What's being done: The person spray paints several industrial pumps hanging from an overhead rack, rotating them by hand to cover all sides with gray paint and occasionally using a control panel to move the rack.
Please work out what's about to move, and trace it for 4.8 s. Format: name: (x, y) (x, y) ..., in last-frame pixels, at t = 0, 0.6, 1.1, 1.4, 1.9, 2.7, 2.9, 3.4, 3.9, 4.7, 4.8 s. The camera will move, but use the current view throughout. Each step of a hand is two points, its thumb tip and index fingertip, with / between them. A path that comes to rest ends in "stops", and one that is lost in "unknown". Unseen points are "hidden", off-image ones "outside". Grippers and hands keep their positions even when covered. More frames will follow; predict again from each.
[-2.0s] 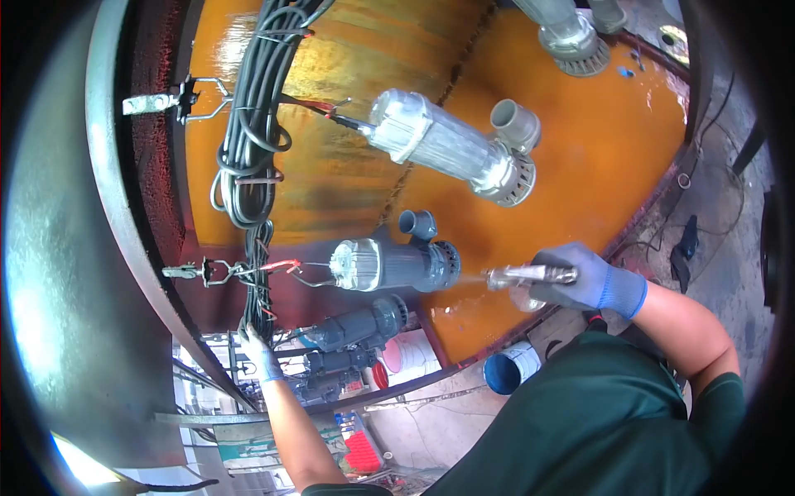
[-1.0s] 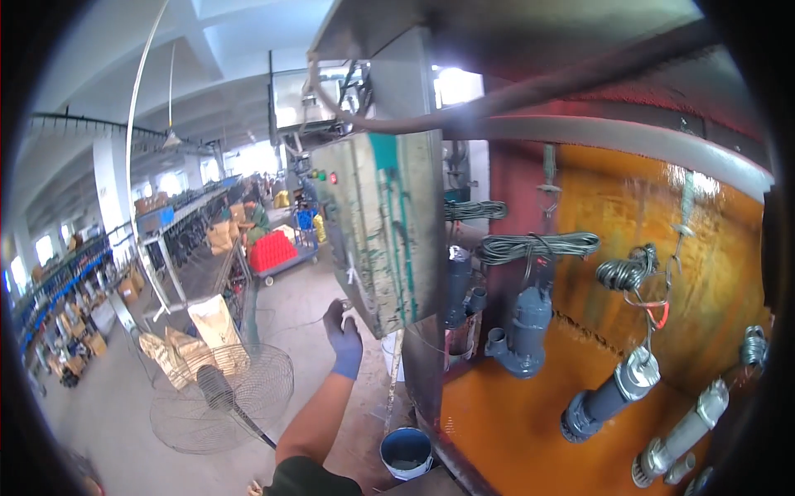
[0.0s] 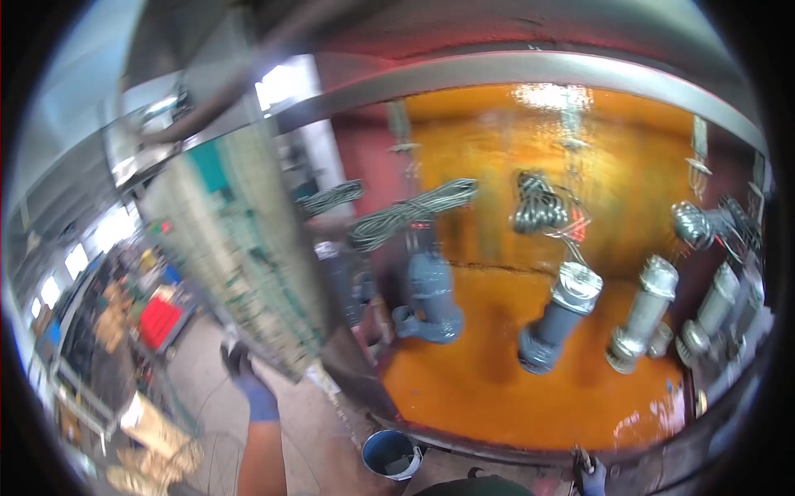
metal paint spray gun: (581, 463) (635, 417) (657, 374) (659, 369) (653, 373) (648, 346) (645, 351) (628, 381) (609, 400) stops
gray pump with coiled cable: (559, 317) (559, 317) (560, 308) (565, 308) (562, 311) (576, 294) (576, 294) (604, 305) (587, 313) (571, 318) (572, 317)
left hand: (246, 358)/(230, 346) (517, 295)/(512, 264) (521, 250)/(524, 217) (509, 246)/(504, 213) (483, 222)/(469, 197) (426, 460)/(422, 460) (417, 455)/(413, 456) (595, 237)/(619, 205) (602, 222)/(618, 197) (596, 213)/(602, 186) (596, 213)/(603, 186)
right hand: (578, 462)/(578, 457) (630, 427)/(633, 420) (652, 387)/(652, 381) (654, 385)/(656, 381) (656, 384)/(659, 376) (656, 353)/(654, 348) (642, 368)/(642, 359) (623, 393)/(627, 384) (610, 408)/(618, 397) (611, 402)/(615, 401) (607, 404)/(613, 402)

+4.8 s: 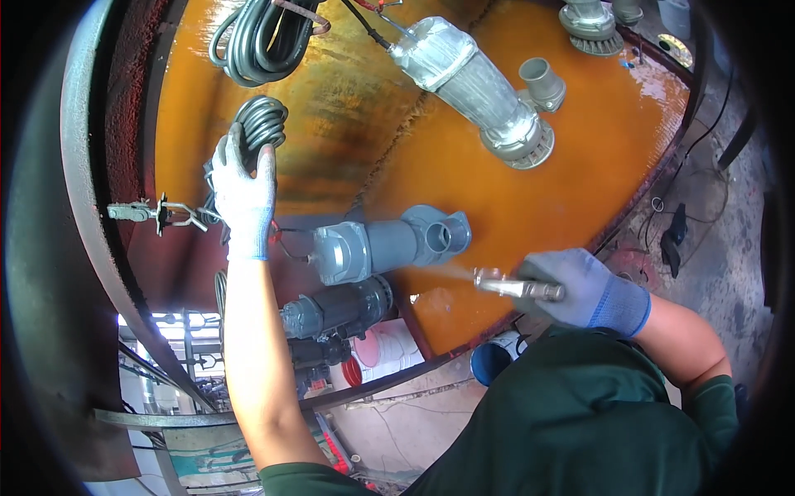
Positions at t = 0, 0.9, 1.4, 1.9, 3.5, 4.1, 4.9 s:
metal paint spray gun: (515, 286) (484, 318) (476, 220) (474, 221) (397, 208) (377, 125) (394, 155)
gray pump with coiled cable: (385, 247) (354, 259) (335, 277) (307, 263) (252, 311) (182, 358) (205, 343)
left hand: (267, 148)/(236, 125) (267, 161)/(244, 150) (257, 190)/(241, 177) (238, 238)/(222, 216) (235, 332)/(222, 324) (237, 334)/(190, 314) (239, 337)/(220, 327)
right hand: (523, 305)/(533, 288) (496, 322)/(500, 306) (481, 243)/(493, 229) (483, 238)/(492, 226) (410, 232)/(409, 205) (399, 159)/(363, 129) (408, 167)/(387, 154)

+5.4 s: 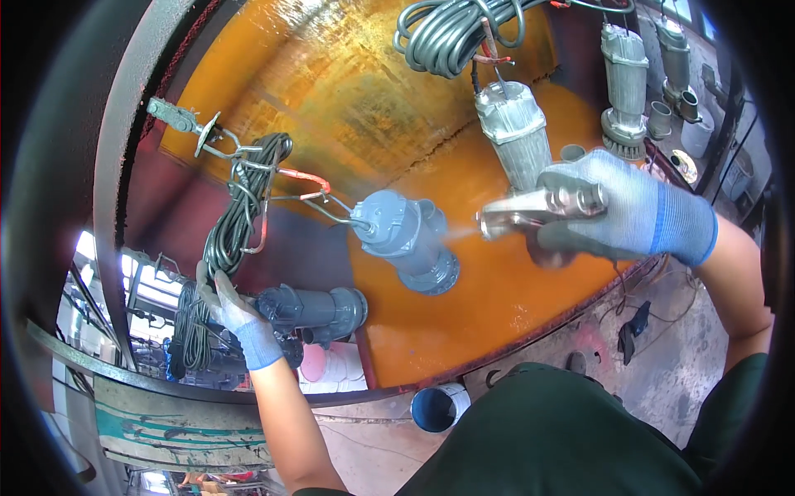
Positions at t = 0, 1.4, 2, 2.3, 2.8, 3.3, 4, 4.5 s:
metal paint spray gun: (539, 213) (450, 175) (520, 209) (533, 198) (435, 262) (475, 250) (544, 225) (449, 144)
gray pump with coiled cable: (407, 241) (390, 254) stops
left hand: (216, 271)/(201, 262) (203, 236)/(199, 231) (423, 395)/(423, 392) (447, 447)/(447, 449) (449, 422)/(450, 420) (437, 422)/(439, 420) (267, 279)/(233, 230) (258, 304)/(250, 251)
right hand: (548, 229)/(543, 211) (464, 237)/(461, 207) (534, 243)/(527, 197) (539, 236)/(515, 193) (464, 300)/(453, 261) (495, 269)/(495, 236) (555, 251)/(533, 239) (462, 168)/(443, 149)

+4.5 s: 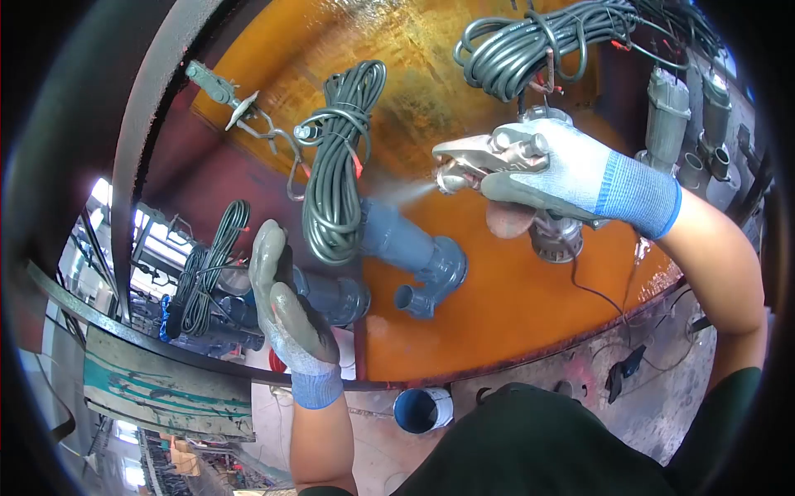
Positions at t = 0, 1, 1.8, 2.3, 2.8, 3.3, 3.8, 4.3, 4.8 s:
metal paint spray gun: (491, 164) (529, 242) (459, 333) (361, 298) (375, 337) (483, 367) (589, 380) (598, 384) (607, 388)
gray pump with coiled cable: (407, 248) (417, 252) (367, 278) (367, 278) (367, 278) (367, 278) (367, 278) (396, 260) (385, 274)
left hand: (275, 290)/(274, 234) (305, 304)/(288, 236) (419, 418)/(423, 416) (421, 432)/(425, 433) (424, 435)/(427, 436) (417, 417)/(419, 416) (323, 286)/(318, 266) (297, 174)/(297, 157) (297, 201)/(283, 177)
right hand: (499, 191)/(483, 166) (534, 267)/(516, 239) (471, 354)/(471, 320) (374, 333)/(375, 309) (390, 376)/(385, 351) (486, 390)/(486, 368) (572, 393)/(588, 378) (607, 435)/(615, 432) (603, 394)/(610, 386)

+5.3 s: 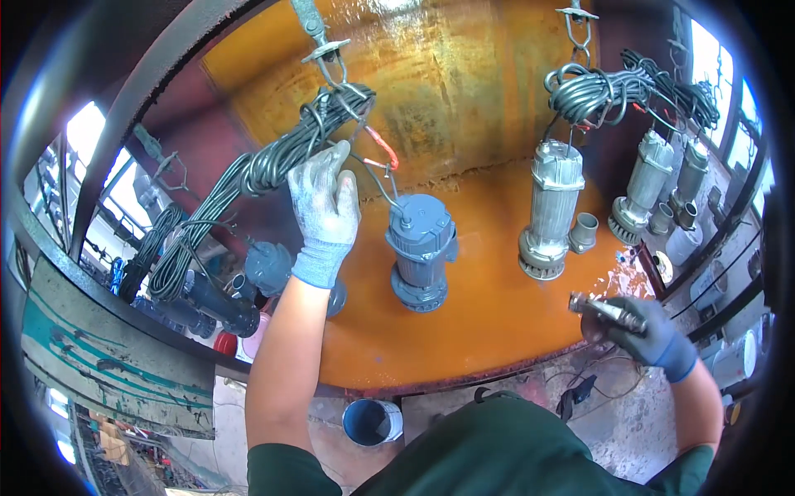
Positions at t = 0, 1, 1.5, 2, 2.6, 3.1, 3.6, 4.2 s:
metal paint spray gun: (604, 315) (639, 274) (608, 315) (552, 343) (530, 367) (603, 412) (594, 397) (632, 360)
gray pump with coiled cable: (420, 250) (441, 244) (435, 245) (425, 243) (433, 240) (420, 245) stops
left hand: (347, 173)/(343, 147) (390, 167)/(385, 140) (418, 168)/(410, 132) (411, 163)/(410, 132) (412, 164)/(409, 135) (397, 178)/(394, 146) (521, 192)/(511, 151) (554, 159)/(535, 124)
right hand: (611, 337)/(603, 320) (639, 313)/(638, 292) (607, 345)/(611, 326) (562, 359)/(563, 342) (535, 374)/(534, 364) (598, 419)/(599, 414) (593, 411)/(592, 403) (627, 372)/(632, 359)

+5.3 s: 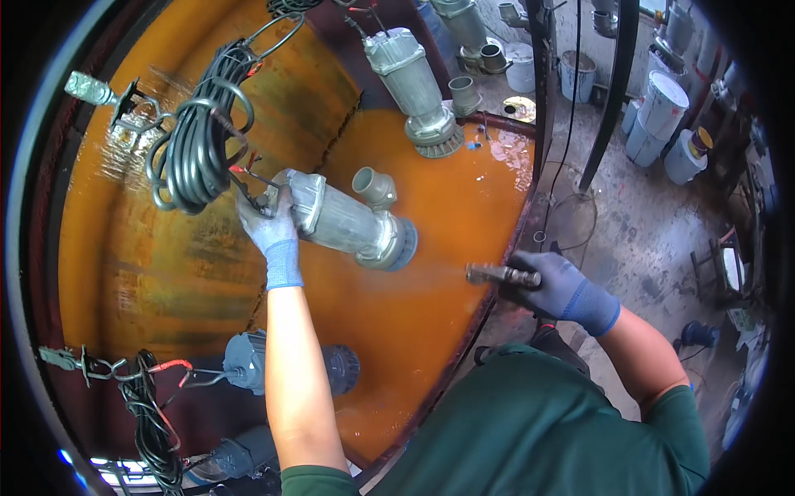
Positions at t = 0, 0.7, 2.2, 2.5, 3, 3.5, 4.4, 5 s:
metal paint spray gun: (502, 277) (502, 259) (504, 233) (507, 230) (520, 209) (535, 243) (537, 215) (522, 240)
silver pump with coiled cable: (345, 221) (339, 221) (351, 221) (337, 234) (341, 236) (329, 250) (334, 242) (317, 237)
left hand: (287, 189)/(242, 187) (268, 182)/(261, 188) (293, 241)/(270, 237) (272, 266)/(257, 251) (265, 236)/(249, 238) (239, 229)/(244, 230) (275, 230)/(275, 208) (210, 208)/(221, 218)
right hand: (508, 287)/(519, 274) (502, 275)/(504, 271) (512, 243)/(517, 236) (516, 239)/(518, 234) (523, 219)/(523, 223) (539, 252)/(536, 254) (543, 228)/(543, 228) (528, 246)/(525, 244)

